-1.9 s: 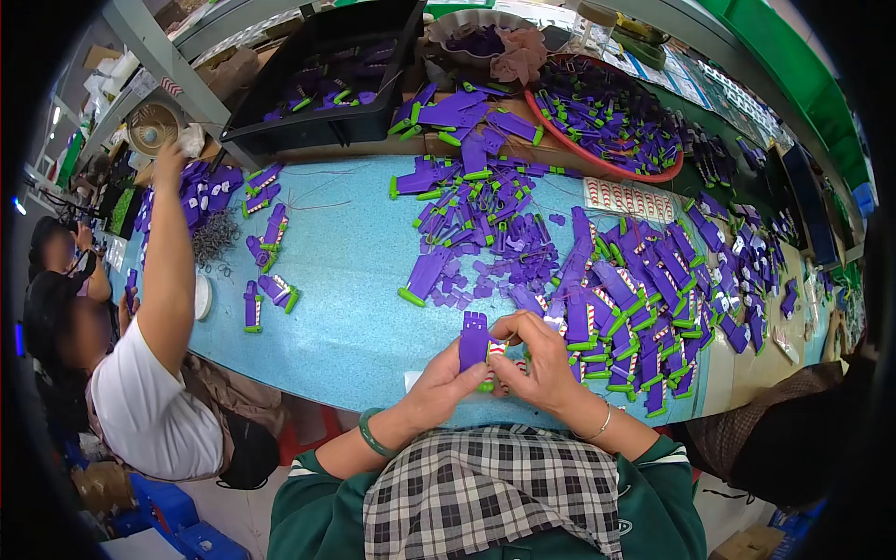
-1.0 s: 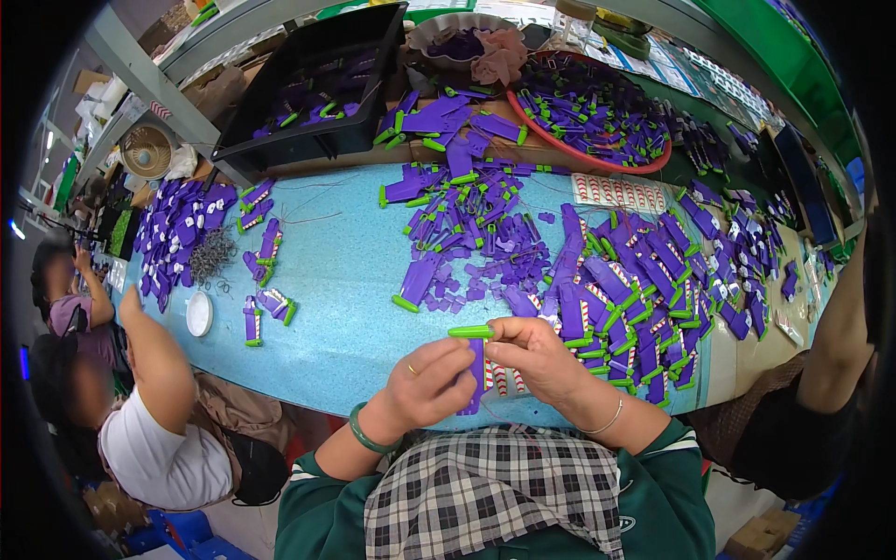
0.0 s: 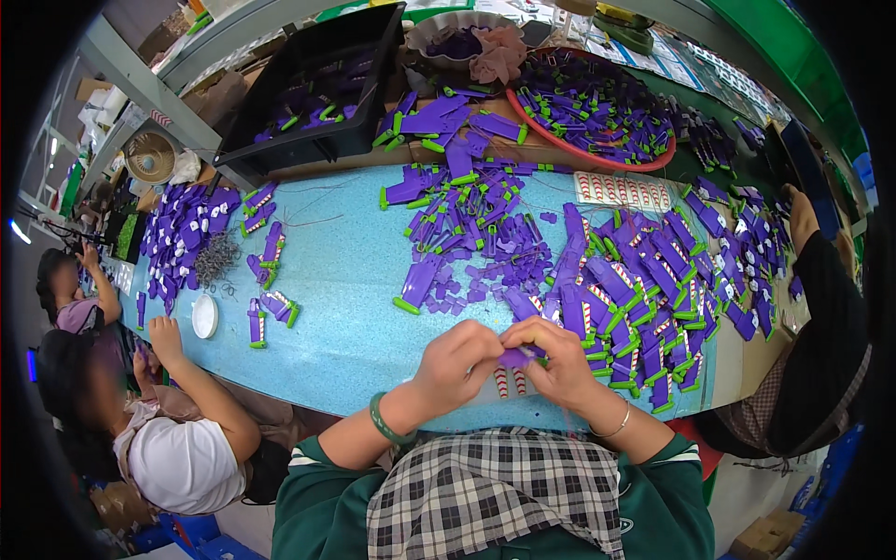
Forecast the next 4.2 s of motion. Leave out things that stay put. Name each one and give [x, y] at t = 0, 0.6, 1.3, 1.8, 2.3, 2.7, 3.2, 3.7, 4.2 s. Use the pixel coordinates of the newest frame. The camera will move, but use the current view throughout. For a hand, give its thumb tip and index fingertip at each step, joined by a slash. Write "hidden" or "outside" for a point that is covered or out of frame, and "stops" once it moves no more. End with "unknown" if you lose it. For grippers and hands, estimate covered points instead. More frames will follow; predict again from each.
purple toy wing with green tip: [515, 356] [503, 349] [506, 345] [461, 365] [425, 350] [344, 320] [475, 357] [486, 362] hidden
white sticker backing strip: [504, 382] [504, 382] [504, 382] [504, 382] [504, 382] [504, 382] [504, 382] [504, 382] [467, 388]
red and white striped sticker: hidden hidden hidden [470, 358] [410, 338] [360, 318] hidden hidden hidden
left hand: [500, 358]/[495, 348] [482, 336]/[485, 335] [466, 346]/[463, 332] [482, 378]/[481, 367] [430, 361]/[423, 355] [342, 308]/[354, 302] [486, 361]/[481, 358] [504, 363]/[502, 349] [405, 291]/[407, 270]
right hand: [513, 356]/[511, 342] [513, 355]/[498, 337] [515, 358]/[508, 328] [492, 386]/[479, 348] [490, 318]/[496, 314] [480, 304]/[479, 298] [487, 347]/[497, 341] [495, 346]/[506, 339] [514, 375]/[519, 364]

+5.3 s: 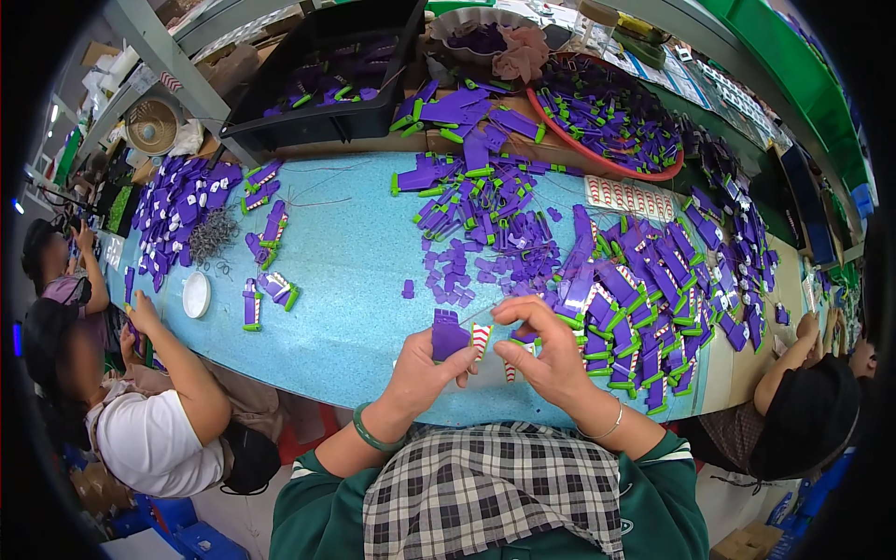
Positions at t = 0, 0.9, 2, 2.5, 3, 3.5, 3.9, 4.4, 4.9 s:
purple toy wing with green tip: [449, 340] [464, 330] [493, 362] [478, 361] [490, 384] [518, 345] [506, 322] [486, 331] [497, 350]
red and white striped sticker: [480, 340] [488, 332] [478, 370] [492, 356] [508, 382] [517, 345] [523, 320] [500, 324] hidden
small purple slider with green tip: hidden hidden hidden hidden hidden hidden [438, 227] [469, 344] [469, 345]
left hand: [473, 349]/[474, 352] [470, 351]/[479, 315] [492, 350]/[505, 388] [467, 359]/[465, 361] [469, 381]/[477, 386] [495, 346]/[494, 341] [434, 235]/[426, 225] [474, 350]/[473, 330] [462, 352]/[463, 338]
right hand: [498, 342]/[502, 323] [483, 348]/[493, 344] [476, 366]/[474, 351] [491, 340]/[485, 342] [477, 354]/[486, 378] [514, 339]/[511, 329] [512, 337]/[503, 317] [498, 347]/[483, 331] [516, 364]/[501, 341]

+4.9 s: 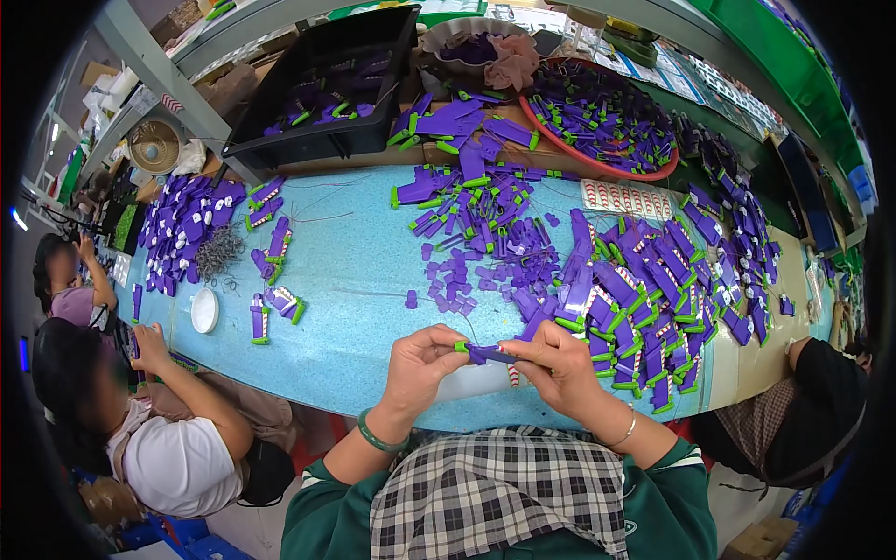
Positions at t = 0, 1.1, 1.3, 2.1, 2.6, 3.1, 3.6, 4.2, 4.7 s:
purple toy wing with green tip: [498, 356] [388, 339] [339, 326] [480, 359] [490, 362] [537, 326] hidden hidden hidden
purple toy wing with green tip: [416, 192] [416, 192] [416, 192] [416, 192] [416, 192] [418, 186] [435, 314] [473, 362] [461, 339]
white sticker backing strip: [470, 382] [470, 382] [470, 382] [470, 382] [470, 382] [470, 382] [461, 388] [405, 382] [405, 382]
red and white striped sticker: [514, 375] [514, 375] [514, 375] [514, 375] [514, 375] [514, 375] hidden hidden [495, 341]
left hand: [465, 358]/[465, 345] [394, 331]/[395, 332] [335, 315]/[340, 304] [493, 368]/[482, 361] [501, 366]/[500, 365] [413, 205]/[408, 187] [436, 325]/[437, 314] [486, 376]/[486, 363] [473, 346]/[475, 325]
right hand: [519, 368]/[503, 346] [486, 313]/[490, 309] [483, 311]/[474, 301] [495, 353]/[497, 330] [495, 353]/[505, 347] [563, 325]/[567, 308] [498, 375]/[498, 371] [510, 365]/[512, 355] [494, 355]/[498, 347]

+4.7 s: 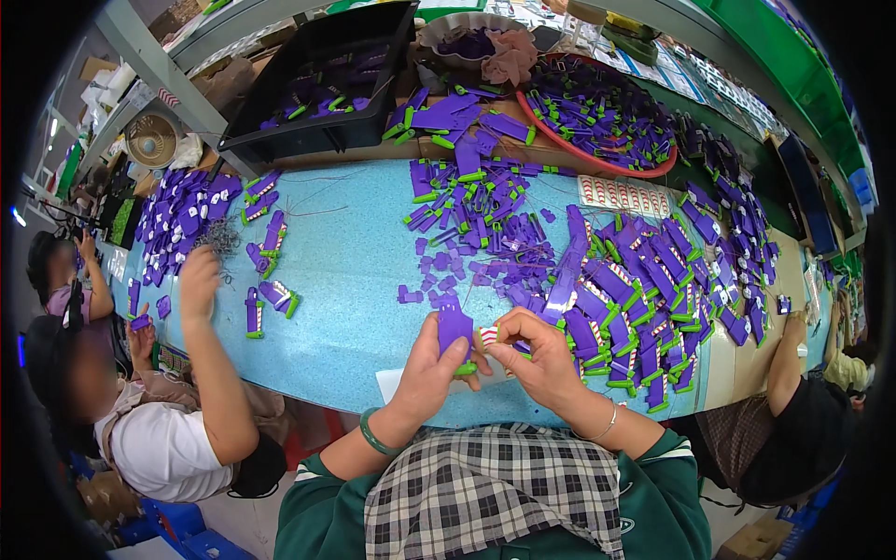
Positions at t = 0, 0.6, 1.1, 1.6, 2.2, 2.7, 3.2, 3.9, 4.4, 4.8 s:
purple toy wing with green tip: [455, 335] [466, 331] [466, 334] [464, 335] [474, 344] [485, 370] [474, 357] [484, 378] [490, 375] [533, 301]
red and white striped sticker: [489, 337] [489, 334] [487, 340] [487, 342] [495, 346] [479, 372] [487, 358] [497, 379] [500, 367] [506, 352]
left hand: [467, 342]/[470, 321] [472, 351]/[479, 313] [480, 365]/[483, 323] [485, 359]/[487, 332] [476, 350]/[493, 357] [495, 351]/[506, 378] [467, 363]/[468, 373] [468, 380]/[476, 387] [470, 381]/[477, 379] [489, 306]/[481, 289]
right hand: [488, 352]/[492, 344] [484, 348]/[493, 346] [484, 351]/[497, 349] [484, 351]/[497, 351] [480, 363]/[488, 326] [494, 344]/[476, 344] [485, 338]/[482, 343] [481, 351]/[487, 359] [504, 400]/[513, 420] [530, 323]/[527, 310]

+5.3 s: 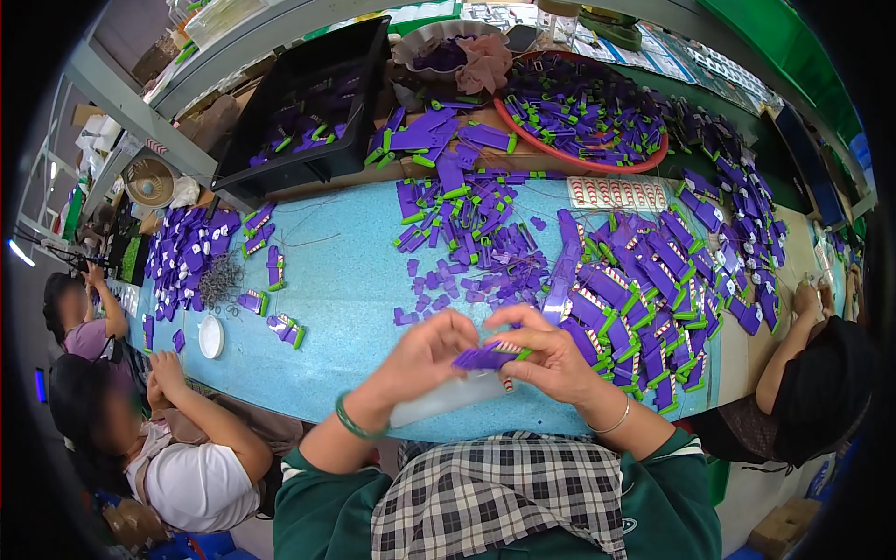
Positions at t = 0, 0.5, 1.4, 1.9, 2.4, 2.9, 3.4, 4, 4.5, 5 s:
purple toy wing with green tip: [489, 357] [499, 349] [461, 382] [338, 341] [431, 344] [475, 365] [507, 361] hidden hidden hidden
purple toy wing with green tip: [409, 202] [409, 202] [409, 202] [409, 202] [409, 202] [409, 202] [409, 202] [413, 193] [391, 217] [444, 359]
red and white striped sticker: [507, 347] [513, 342] [478, 383] hidden hidden hidden hidden hidden hidden hidden
red and white striped sticker: [508, 381] [508, 381] [508, 381] [508, 381] [508, 381] [508, 381] hidden hidden hidden [490, 394]
small purple plastic clip: hidden hidden hidden hidden [466, 337] [482, 353] hidden hidden hidden hidden
left hand: [468, 357]/[470, 334] [462, 364]/[456, 347] [474, 390]/[470, 380] [352, 338]/[354, 329] [435, 345]/[443, 339] [485, 369]/[480, 364] [509, 336]/[510, 338] [423, 210]/[396, 187] [391, 234]/[380, 207] [458, 366]/[463, 354]
right hand: [505, 367]/[489, 342] [507, 366]/[500, 335] [492, 376]/[489, 363] [483, 288]/[489, 279] [475, 329]/[471, 323] [484, 355]/[491, 345] [521, 327]/[527, 323] [502, 377]/[498, 361] [498, 377]/[494, 374] [494, 382]/[489, 377]

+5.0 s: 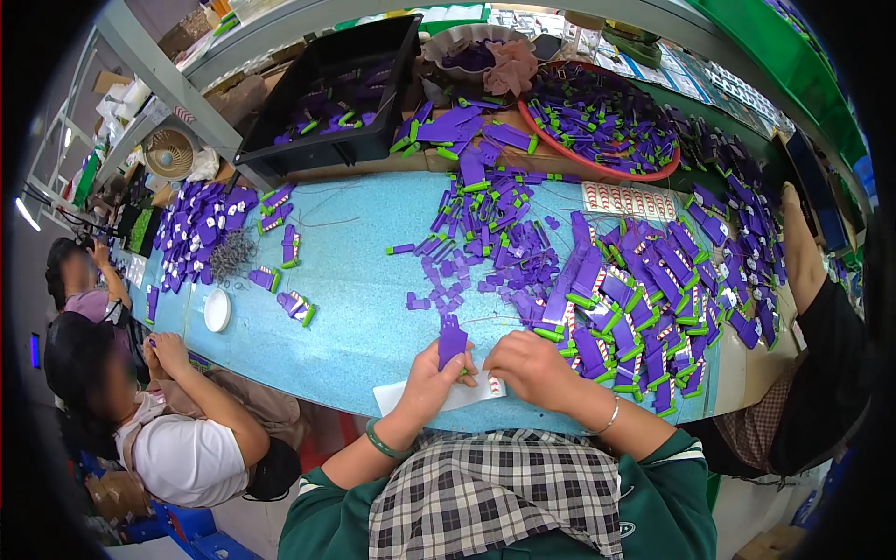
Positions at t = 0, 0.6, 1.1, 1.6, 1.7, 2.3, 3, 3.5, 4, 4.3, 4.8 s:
purple toy wing with green tip: [452, 346] [451, 337] [460, 326] [464, 333] [465, 334] [474, 346] [466, 360] [488, 371] [479, 366] [508, 335] [494, 327]
white sticker backing strip: [442, 393] [395, 387] stops
red and white striped sticker: [494, 384] [485, 333] [491, 331] [491, 335] [492, 337] [498, 350] [488, 358] [508, 375] [495, 359] [502, 345] [512, 322]
small purple slider with green tip: [400, 249] [400, 249] [400, 249] [400, 249] [400, 249] [400, 249] [400, 249] [400, 249] [400, 249] [400, 249] [431, 285]
left hand: [465, 355]/[471, 344] [478, 347]/[480, 344] [470, 346]/[481, 313] [482, 359]/[488, 323] [487, 360]/[491, 328] [479, 355]/[500, 354] [480, 365]/[473, 357] [476, 383]/[481, 388] [466, 375]/[469, 369] [477, 339]/[476, 329] [433, 298]/[425, 293]
right hand: [499, 372]/[495, 367] [495, 345]/[499, 329] [486, 350]/[494, 345] [487, 353]/[496, 347] [488, 353]/[498, 349] [485, 360]/[497, 337] [513, 330]/[495, 319] [485, 347]/[497, 362] [501, 385]/[505, 405] [512, 344]/[510, 324] [505, 346]/[492, 319]

